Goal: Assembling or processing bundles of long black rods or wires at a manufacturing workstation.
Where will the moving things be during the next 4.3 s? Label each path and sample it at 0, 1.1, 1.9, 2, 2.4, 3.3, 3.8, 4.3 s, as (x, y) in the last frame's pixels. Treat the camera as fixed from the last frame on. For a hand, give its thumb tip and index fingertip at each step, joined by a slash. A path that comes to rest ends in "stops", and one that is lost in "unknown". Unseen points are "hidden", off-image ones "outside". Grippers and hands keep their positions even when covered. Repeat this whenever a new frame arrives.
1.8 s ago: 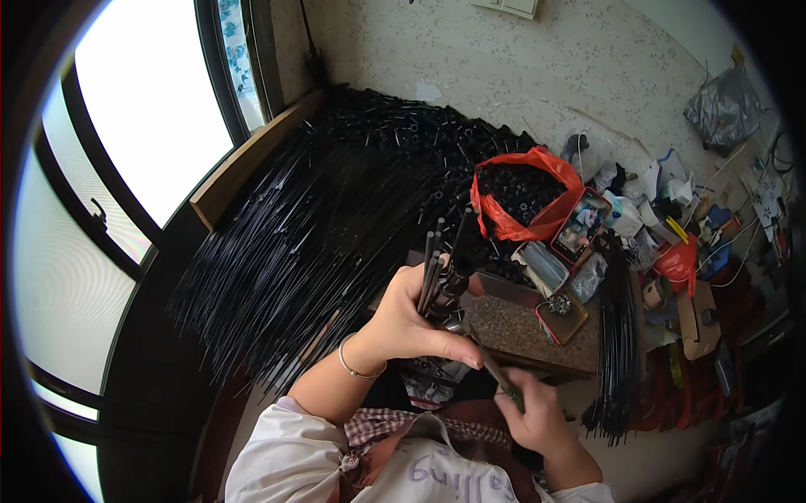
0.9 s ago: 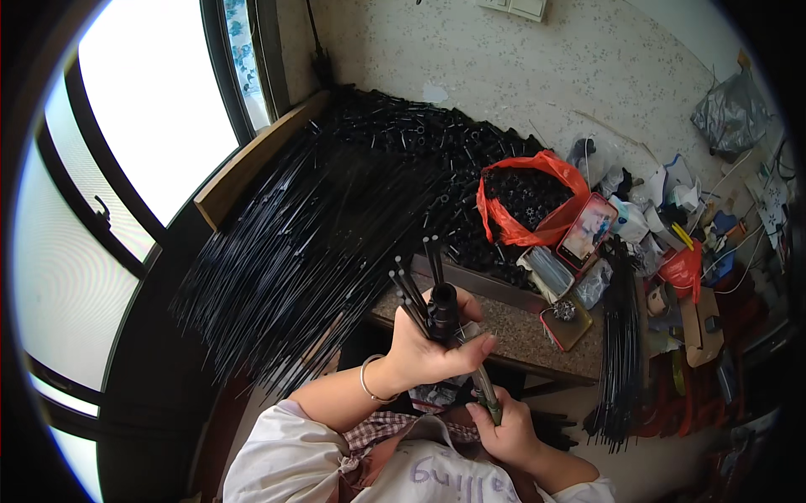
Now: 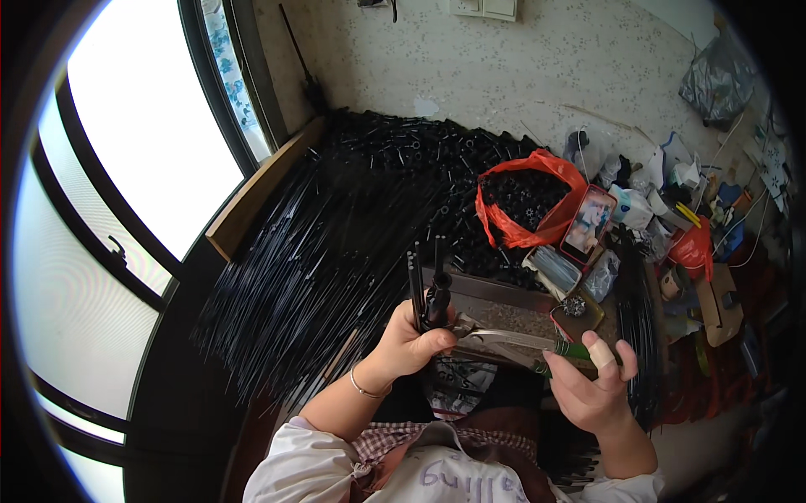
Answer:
bundle of black umbrella ribs: (433, 306) (457, 278) (436, 311) (443, 304) (443, 297) (533, 260) (534, 262) (519, 288)
green-handled pincers: (519, 341) (500, 354) (485, 387) (485, 390) (479, 371) (594, 273) (583, 277) (576, 291)
left hand: (461, 352)/(458, 338) (509, 310)/(497, 295) (473, 387)/(470, 304) (476, 387)/(472, 306) (487, 365)/(479, 310) (572, 297)/(556, 275) (569, 294)/(556, 274) (557, 329)/(544, 307)
right hand: (568, 388)/(568, 378) (512, 396)/(511, 370) (493, 434)/(486, 429) (488, 441)/(478, 434) (489, 416)/(479, 406) (591, 304)/(595, 300) (606, 290)/(605, 285) (604, 306)/(601, 300)

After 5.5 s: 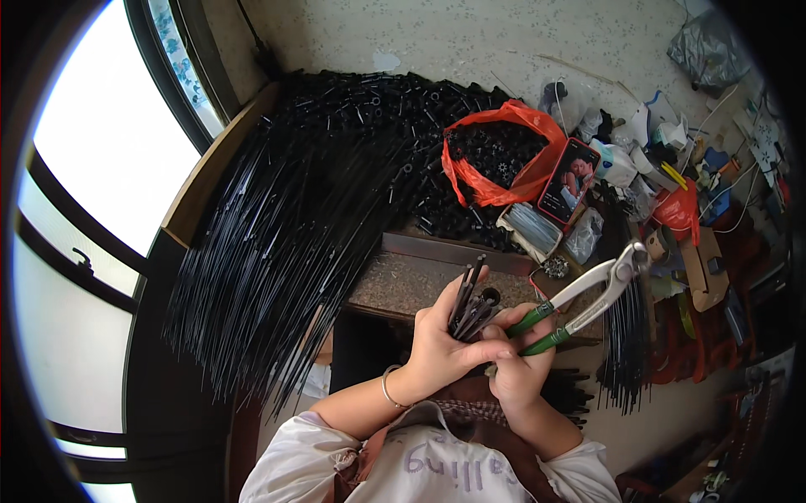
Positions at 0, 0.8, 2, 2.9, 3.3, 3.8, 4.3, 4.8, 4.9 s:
bundle of black umbrella ribs: (469, 319) (372, 308) (377, 311) (505, 359) (524, 367) (508, 300) (575, 242) (569, 261) (551, 281)
green-handled pincers: (582, 302) (464, 361) (471, 353) (512, 288) stops
small black plastic notched cap: hidden hidden hidden hidden hidden hidden hidden (551, 184) (550, 204)
left hand: (522, 367)/(494, 291) (441, 375)/(428, 312) (449, 357)/(427, 327) (324, 337)/(350, 352) (449, 373)/(463, 390) (534, 303)/(515, 301) (516, 143)/(515, 139) (549, 187)/(556, 180) (547, 213)/(556, 201)
right hand: (503, 344)/(519, 332) (467, 424)/(452, 392) (463, 419)/(458, 380) (638, 389)/(635, 313) (654, 364)/(627, 345) (550, 290)/(554, 280) (617, 226)/(608, 218) (606, 250)/(597, 244) (587, 260)/(578, 254)

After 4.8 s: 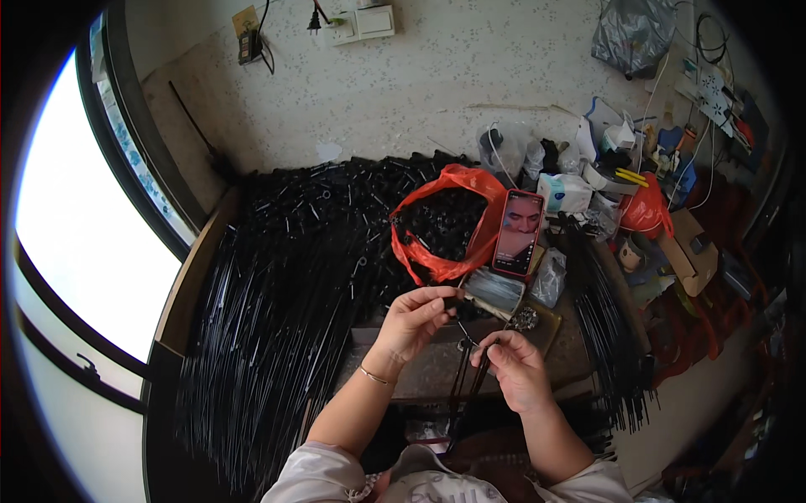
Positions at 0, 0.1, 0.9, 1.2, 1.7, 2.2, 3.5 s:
bundle of black umbrella ribs: (463, 384) (442, 408) (367, 500) (378, 471) (390, 475) (402, 474) (413, 473)
small black plastic notched cap: (450, 303) (443, 331) (383, 482) (397, 447) (403, 443) (409, 443) (404, 454)
left hand: (447, 309)/(456, 296) (439, 342)/(450, 326) (379, 494)/(387, 484) (399, 467)/(388, 463) (404, 462)/(398, 454) (407, 460)/(402, 449) (406, 475)/(420, 459)
right hand: (503, 364)/(495, 358) (476, 384)/(469, 378) (406, 488)/(393, 468) (411, 468)/(410, 446) (415, 464)/(414, 442) (421, 462)/(422, 442) (432, 477)/(436, 463)

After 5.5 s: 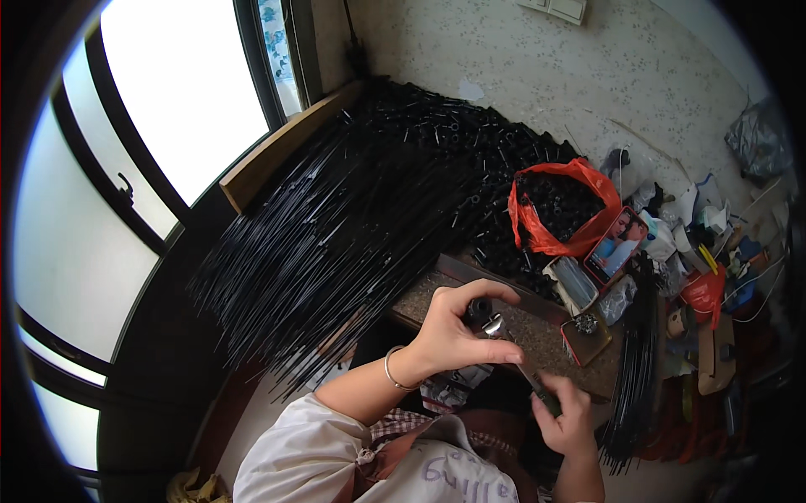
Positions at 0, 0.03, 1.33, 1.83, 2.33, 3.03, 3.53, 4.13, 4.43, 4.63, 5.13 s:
bundle of black umbrella ribs: (471, 323) (475, 321) (574, 297) (582, 290) (560, 343) (545, 362) (531, 344) (504, 324) (504, 325) (492, 316) (512, 319)
green-handled pincers: (521, 363) (517, 373) (624, 292) (604, 286) (613, 287) (641, 351) (629, 306) (534, 373) (532, 368) (529, 363) (570, 333)
small black plastic notched cap: (480, 308) (482, 307) (574, 289) (582, 283) (561, 336) (548, 352) (534, 336) (505, 313) (504, 315) (491, 304) (514, 309)
left hand: (532, 373)/(525, 309) (531, 375)/(527, 312) (603, 319)/(597, 290) (609, 310)/(602, 287) (592, 368)/(594, 342) (583, 390)/(578, 320) (575, 367)/(577, 307) (549, 343)/(544, 315) (545, 341)/(540, 317) (547, 343)/(539, 307) (563, 332)/(560, 290)
right hand: (541, 419)/(546, 402) (534, 432)/(532, 422) (618, 325)/(621, 323) (624, 310)/(626, 305) (628, 332)/(635, 324) (573, 374)/(588, 365) (583, 364)/(587, 360) (541, 425)/(524, 400) (535, 413)/(538, 382) (531, 403)/(539, 367) (568, 380)/(556, 368)

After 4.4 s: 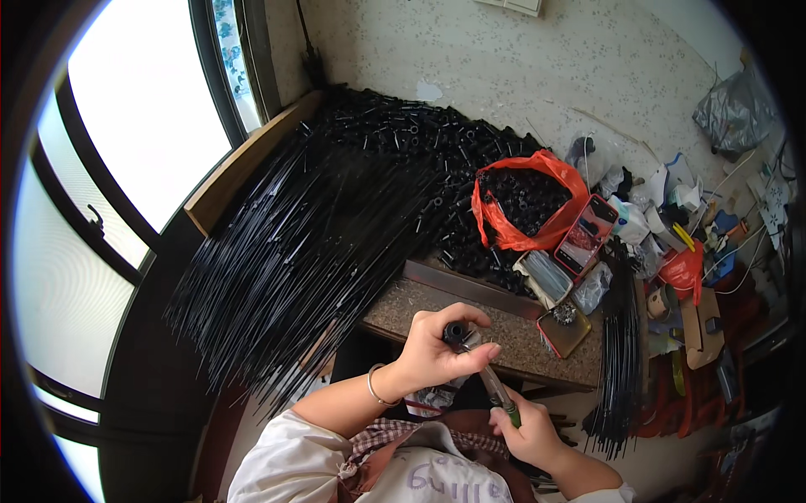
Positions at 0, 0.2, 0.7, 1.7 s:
bundle of black umbrella ribs: (455, 342) (437, 338) (456, 341) (666, 288)
green-handled pincers: (494, 380) (487, 378) (533, 339) (547, 339)
small black plastic notched cap: (453, 332) (434, 325) (457, 330) hidden
left hand: (500, 356)/(493, 331) (498, 362)/(488, 322) (512, 351)/(509, 302) (466, 322)/(459, 288)
right hand: (503, 423)/(503, 391) (496, 415)/(499, 380) (536, 386)/(523, 373) (663, 360)/(677, 339)

